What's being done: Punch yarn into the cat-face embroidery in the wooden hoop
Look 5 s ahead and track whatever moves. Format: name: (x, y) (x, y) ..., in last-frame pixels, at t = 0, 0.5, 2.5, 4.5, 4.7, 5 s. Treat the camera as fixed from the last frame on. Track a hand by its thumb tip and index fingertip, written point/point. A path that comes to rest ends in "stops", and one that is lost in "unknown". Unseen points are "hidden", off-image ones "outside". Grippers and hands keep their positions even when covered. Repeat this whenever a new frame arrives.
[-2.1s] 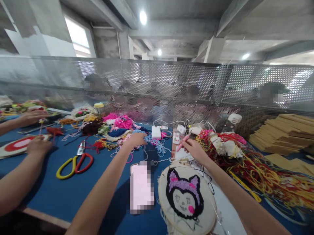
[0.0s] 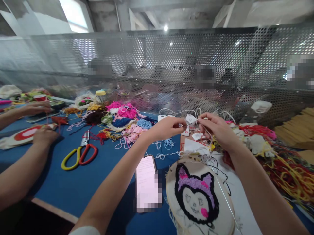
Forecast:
white yarn strand: (192, 124) (200, 129) (175, 116) (191, 123) stops
thin wire threader: (227, 201) (227, 201) (223, 177) hidden (251, 143) (251, 143)
left hand: (184, 129)/(185, 132) (195, 127)/(195, 133) (173, 112)/(178, 105) (189, 125)/(195, 114) (191, 126)/(198, 115) (194, 126)/(199, 115)
right hand: (197, 120)/(199, 123) (206, 135)/(207, 138) (211, 159)/(213, 162) unknown

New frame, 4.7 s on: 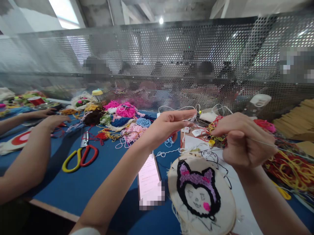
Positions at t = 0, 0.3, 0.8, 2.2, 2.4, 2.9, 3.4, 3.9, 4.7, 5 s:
white yarn strand: (192, 121) (193, 121) (193, 120) (192, 119) (192, 119) (192, 119) (195, 121) (197, 125) (200, 130) (200, 130)
thin wire threader: (253, 139) (253, 139) (255, 139) (256, 140) (261, 140) (256, 142) (253, 140) (259, 135) (289, 136) (294, 138)
left hand: (192, 124)/(198, 112) (194, 124)/(199, 112) (194, 124)/(199, 112) (193, 125)/(201, 110) (193, 124)/(199, 110) (196, 124)/(200, 111) (198, 127)/(204, 114) (201, 131)/(201, 121) (199, 130)/(199, 134) (199, 129)/(199, 134)
right hand: (232, 132)/(214, 139) (229, 130)/(213, 138) (234, 131)/(215, 138) (230, 130)/(215, 139) (238, 131)/(219, 139) (231, 132)/(215, 141) (227, 131)/(214, 140) (224, 127)/(213, 137) (249, 128)/(227, 143) (255, 129)/(232, 145)

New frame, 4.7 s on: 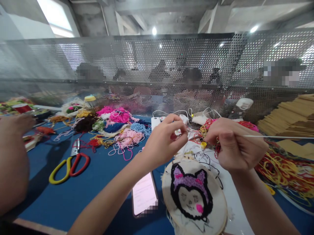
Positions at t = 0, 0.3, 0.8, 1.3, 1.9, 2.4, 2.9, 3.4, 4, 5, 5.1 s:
white yarn strand: (188, 133) (188, 134) (186, 133) (184, 135) (185, 139) (184, 140) (184, 141) (184, 142) (184, 142) stops
thin wire threader: (253, 136) (255, 137) (253, 137) (226, 116) (212, 116) (217, 113) (220, 113) (221, 113) (226, 119) stops
left hand: (187, 134)/(187, 137) (187, 133)/(188, 137) (185, 130)/(186, 134) (185, 126)/(185, 129) (183, 132)/(185, 138) (184, 131)/(184, 137) (184, 134)/(187, 138) (184, 135)/(186, 140) (185, 134)/(186, 138) stops
right hand: (223, 131)/(208, 144) (228, 131)/(212, 146) (225, 130)/(210, 144) (220, 110)/(210, 106) (202, 116)/(203, 116) (205, 117)/(206, 116) (204, 119)/(204, 118) (204, 120)/(202, 121) (201, 124)/(197, 125) (194, 129)/(186, 132) (194, 130)/(185, 132)

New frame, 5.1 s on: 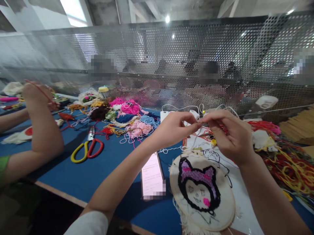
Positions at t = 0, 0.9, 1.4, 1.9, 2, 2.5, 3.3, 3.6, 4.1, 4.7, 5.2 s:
thin wire threader: (250, 114) (248, 113) (250, 114) (247, 108) (248, 108) (257, 110) (265, 119) (268, 121) (266, 120) (267, 117) (267, 118)
left hand: (201, 126)/(198, 130) (197, 127)/(196, 132) (194, 124)/(193, 130) (194, 125)/(196, 130) (194, 125)/(197, 129) (200, 126)/(199, 131) (201, 126)/(199, 132) (203, 127)/(198, 130) (199, 128)/(194, 133) stops
right hand: (211, 123)/(202, 125) (213, 122)/(206, 122) (217, 120)/(213, 118) (226, 112)/(226, 111) (225, 112)/(225, 111) (228, 115)/(227, 113) (225, 120)/(219, 121) (222, 122)/(216, 123) (217, 125)/(210, 123) (226, 122)/(222, 121) (224, 123)/(220, 121)

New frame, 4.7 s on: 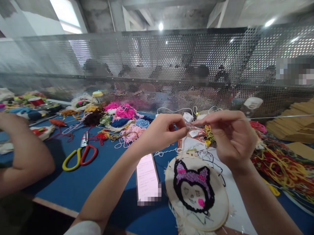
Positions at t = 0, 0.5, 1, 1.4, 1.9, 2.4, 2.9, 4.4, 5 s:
thin wire threader: (243, 119) (243, 119) (244, 125) (242, 130) (242, 132) (242, 134) (241, 133) (243, 129) (243, 134)
right hand: (211, 124)/(207, 123) (210, 125)/(205, 123) (206, 128)/(199, 126) (202, 131)/(193, 129) (207, 131)/(199, 128) (204, 132)/(195, 129) (200, 131)/(192, 129) (209, 131)/(203, 127) (202, 131)/(194, 129)

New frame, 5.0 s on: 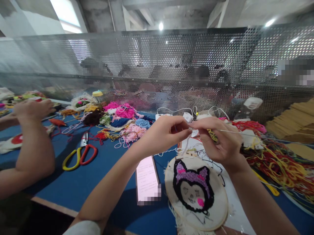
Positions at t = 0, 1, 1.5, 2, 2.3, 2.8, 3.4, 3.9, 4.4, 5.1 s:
white yarn strand: (188, 141) (181, 139) (181, 139) (180, 139) (180, 139) (180, 139) (181, 138) (182, 142) (182, 143) (189, 137)
thin wire threader: (243, 134) (228, 125) (228, 128) (227, 128) (227, 127) (227, 128) (226, 128) (224, 129) (224, 131) (242, 110)
left hand: (191, 132)/(188, 136) (184, 130)/(179, 135) (183, 130)/(178, 135) (183, 130)/(178, 135) (181, 129)/(178, 135) (182, 129)/(179, 136) (185, 129)/(180, 136) (187, 130)/(180, 137) (187, 130)/(180, 137) (194, 128)/(188, 134)
right hand: (201, 131)/(193, 129) (197, 129)/(190, 129) (197, 130)/(191, 130) (199, 129)/(191, 130) (200, 129)/(192, 129) (200, 129)/(192, 127) (197, 129)/(190, 129) (193, 131)/(186, 130) (194, 131)/(186, 130) (217, 116)/(216, 113)

